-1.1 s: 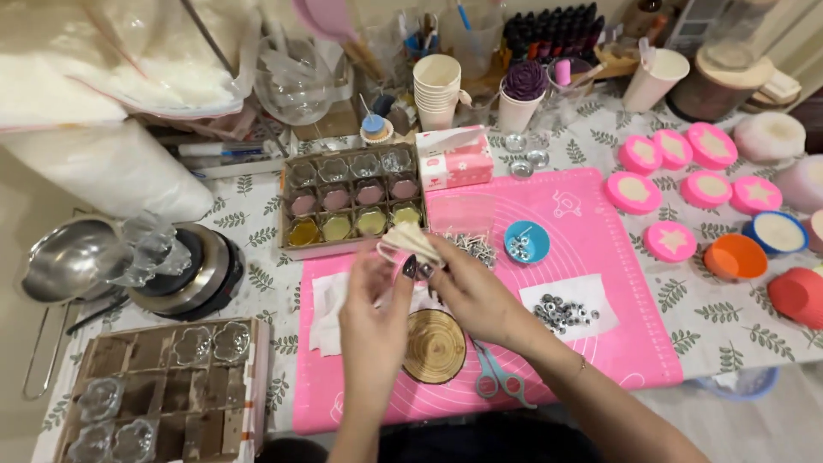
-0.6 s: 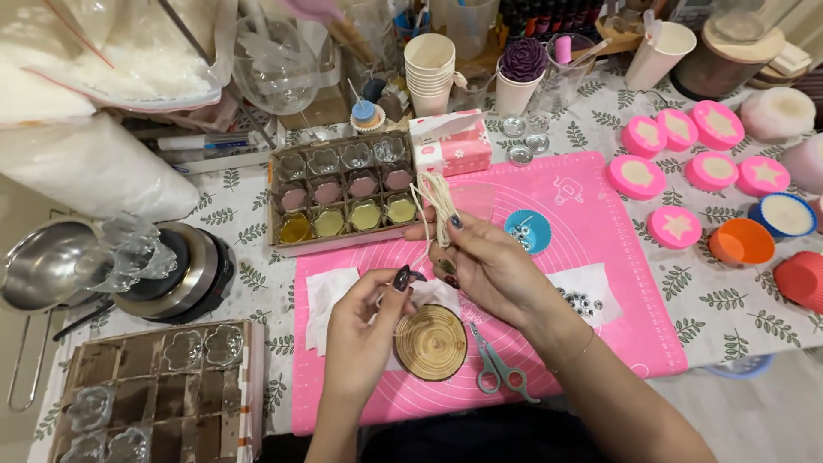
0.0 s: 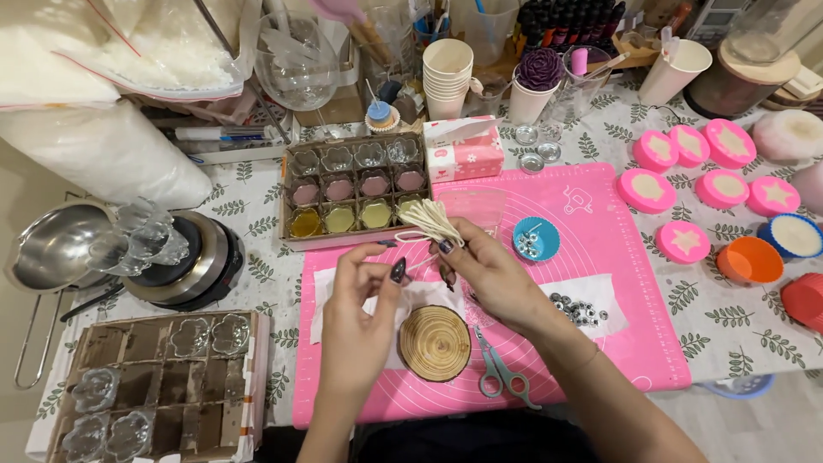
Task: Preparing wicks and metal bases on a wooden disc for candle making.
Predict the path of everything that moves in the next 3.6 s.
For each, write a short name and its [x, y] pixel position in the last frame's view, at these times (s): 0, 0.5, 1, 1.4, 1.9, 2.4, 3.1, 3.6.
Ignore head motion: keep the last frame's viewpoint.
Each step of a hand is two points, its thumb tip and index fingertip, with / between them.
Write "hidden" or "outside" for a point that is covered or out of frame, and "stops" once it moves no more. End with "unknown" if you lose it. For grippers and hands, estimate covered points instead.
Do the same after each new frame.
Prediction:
bundle of cream wick string: [432, 223] [409, 245] [440, 224] [456, 219] [430, 240] [467, 191] [402, 272] [352, 290]
left hand: [397, 280]/[384, 251] [385, 242]/[364, 222] [411, 278]/[394, 236] [428, 275]/[426, 255] [412, 265]/[390, 231] [414, 270]/[423, 258] [394, 280]/[394, 267] [338, 309]/[335, 294]
right hand: [443, 250]/[426, 233] [413, 273]/[394, 249] [444, 251]/[429, 236] [453, 245]/[439, 237] [431, 268]/[414, 258] [468, 215]/[452, 212] [420, 284]/[406, 273] [443, 390]/[438, 312]

